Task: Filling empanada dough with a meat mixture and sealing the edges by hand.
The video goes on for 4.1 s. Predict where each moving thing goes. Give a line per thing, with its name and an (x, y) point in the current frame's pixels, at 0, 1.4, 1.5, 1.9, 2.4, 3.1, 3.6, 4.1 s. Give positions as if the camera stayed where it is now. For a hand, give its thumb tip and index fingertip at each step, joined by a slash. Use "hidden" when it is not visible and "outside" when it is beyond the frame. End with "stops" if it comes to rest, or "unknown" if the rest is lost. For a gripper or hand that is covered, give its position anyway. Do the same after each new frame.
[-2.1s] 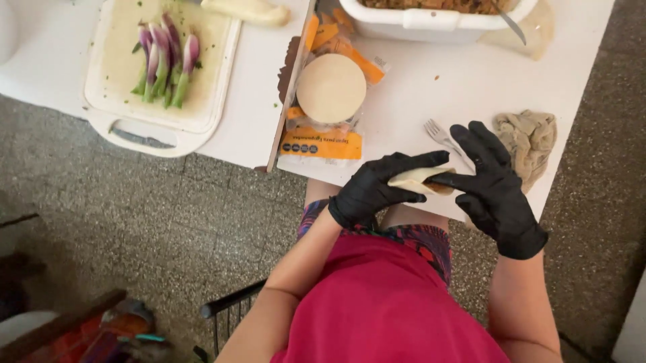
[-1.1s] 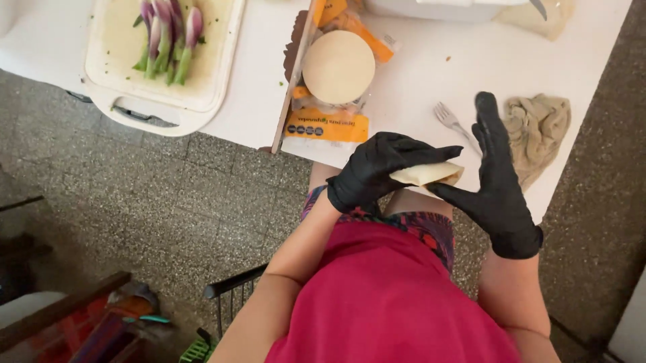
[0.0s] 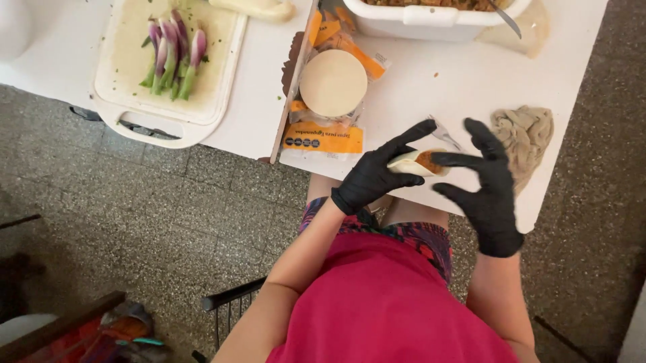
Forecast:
filled empanada: (419, 163) (412, 157) (412, 159) (414, 157) (422, 159) (420, 163) (429, 163) (425, 176)
left hand: (440, 184)/(433, 126) (421, 170)/(413, 139) (422, 170)/(415, 142) (430, 163)/(421, 123) (425, 164)/(416, 146) (419, 157)/(416, 149) (417, 157)/(406, 127) (420, 163)/(420, 165)
right hand: (429, 184)/(439, 154) (418, 162)/(429, 151) (417, 165)/(426, 152) (419, 159)/(435, 151) (422, 165)/(448, 122) (415, 161)/(436, 135) (447, 149)/(470, 129) (430, 159)/(450, 123)

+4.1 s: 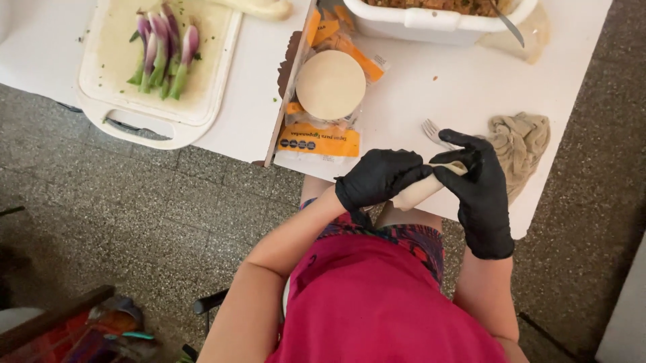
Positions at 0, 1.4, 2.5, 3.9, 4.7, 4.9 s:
filled empanada: (426, 187) (430, 155) (441, 151) (425, 163) (423, 168) (427, 170)
beige cloth rag: (520, 148) (520, 148) (520, 148) (520, 148) (511, 162) (517, 156)
left hand: (422, 172)/(421, 174) (407, 159)/(399, 164) (460, 170)/(469, 130) (426, 173)/(446, 147) (439, 189)/(444, 137) (445, 195)/(444, 130)
right hand: (433, 170)/(454, 134) (459, 151)/(459, 126) (501, 160)/(508, 139) (474, 174)/(464, 158) (524, 132)/(549, 125) (497, 161)/(506, 150)

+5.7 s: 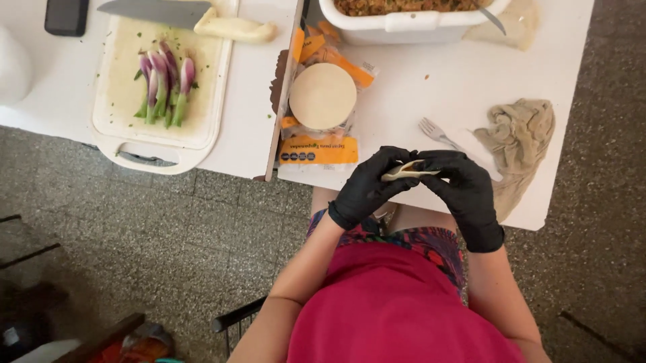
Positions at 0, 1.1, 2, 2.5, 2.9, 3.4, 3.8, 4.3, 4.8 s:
filled empanada: (409, 171) (419, 180) (412, 165) (410, 166) (410, 168) (411, 168) (414, 172) (423, 178) (421, 173)
left hand: (418, 184)/(414, 158) (421, 175)/(412, 157) (426, 179)/(418, 143) (425, 179)/(416, 148) (424, 182)/(416, 149) (424, 182)/(415, 151) (426, 185)/(418, 154) (434, 202)/(426, 127) (433, 192)/(420, 129)
right hand: (419, 177)/(428, 164) (423, 177)/(457, 155) (434, 170)/(456, 130) (434, 165)/(452, 143) (430, 163)/(464, 157) (430, 167)/(456, 142) (433, 169)/(468, 152) (447, 172)/(482, 143) (447, 163)/(479, 139)

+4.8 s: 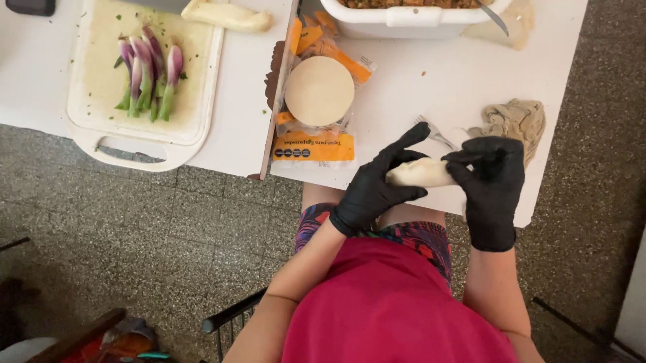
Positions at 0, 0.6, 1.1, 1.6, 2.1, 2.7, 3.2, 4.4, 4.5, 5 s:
filled empanada: (422, 173) (418, 181) (414, 186) (422, 175) (417, 183) (401, 142) (417, 130) (421, 113) (402, 128) (397, 124)
metal fork: (447, 143) (447, 143) (447, 143) (447, 143) (447, 143) (447, 143) (447, 143) (447, 143) (447, 143) (488, 157)
beige cloth rag: (514, 127) (514, 127) (514, 127) (514, 127) (514, 127) (500, 142) (505, 142) (505, 140) (505, 137) (513, 138)
left hand: (435, 194)/(423, 129) (431, 196)/(419, 135) (429, 197)/(417, 138) (430, 190)/(422, 150) (434, 193)/(426, 157) (392, 145)/(397, 141) (412, 134)/(418, 110) (413, 115)/(415, 109) (407, 129)/(398, 115) (404, 132)/(397, 109)
right hand: (447, 164)/(480, 140) (429, 175)/(456, 132) (413, 180)/(431, 134) (433, 178)/(471, 126) (418, 183)/(442, 126) (510, 114)/(545, 86) (507, 129)/(520, 123) (508, 137)/(528, 112) (495, 134)/(508, 116) (463, 162)/(438, 144)

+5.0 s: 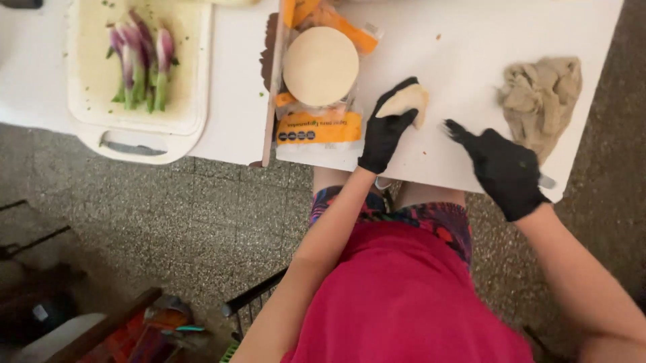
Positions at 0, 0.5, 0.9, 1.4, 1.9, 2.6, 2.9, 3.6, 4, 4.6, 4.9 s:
filled empanada: (406, 103) (405, 98) (403, 95) (417, 111) (419, 107) (421, 119) (422, 120) (422, 114) (428, 126) (427, 122) (426, 127)
metal fork: (497, 156) (468, 149) (468, 149) (479, 177) (478, 157) (479, 184) (478, 175) (472, 186) (479, 192) (462, 177) (467, 188)
left hand: (415, 111)/(406, 86) (415, 98)/(400, 76) (422, 99)/(397, 74) (434, 117)/(418, 85) (438, 115)/(422, 86) (438, 130)/(422, 97) (436, 133)/(425, 99) (429, 130)/(408, 104) (428, 137)/(423, 115) (430, 135)/(418, 115) (429, 138)/(415, 118)
right hand: (481, 141)/(452, 123) (457, 146)/(428, 120) (452, 152)/(428, 121) (448, 163)/(440, 148) (450, 159)/(432, 131) (450, 169)/(441, 154) (452, 166)/(443, 143) (450, 190)/(441, 149) (448, 183)/(450, 149) (437, 177)/(434, 151) (434, 179)/(442, 174)

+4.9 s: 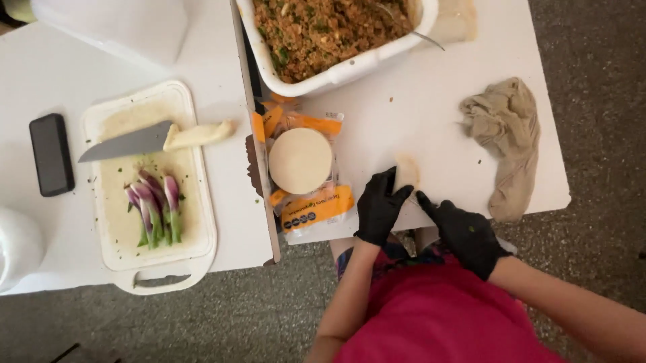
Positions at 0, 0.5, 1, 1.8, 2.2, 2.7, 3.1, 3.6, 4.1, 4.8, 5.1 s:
filled empanada: (407, 176) (404, 176) (404, 174) (409, 175) (408, 181) (411, 185) (404, 190) (403, 191) (397, 177) stops
metal fork: (463, 224) (469, 219) (464, 219) (471, 211) (493, 211) (474, 219) (474, 216) (479, 229) (467, 207) (464, 205) (490, 217)
left hand: (412, 186)/(394, 171) (409, 185)/(397, 167) (412, 189)/(393, 159) (411, 193)/(400, 161) (412, 192)/(401, 162) (414, 196)/(406, 172) (402, 202)/(384, 170) (403, 194)/(382, 183) (393, 180)/(377, 167) (398, 179)/(374, 167) (396, 184)/(377, 169)
right hand: (430, 223)/(435, 216) (441, 213)/(424, 193) (438, 220)/(423, 192) (446, 206)/(429, 183) (467, 212)/(441, 184) (448, 218)/(430, 190) (449, 215)/(430, 193) (445, 226)/(433, 208) (439, 203)/(423, 181) (440, 203)/(420, 180) (453, 207)/(444, 189)

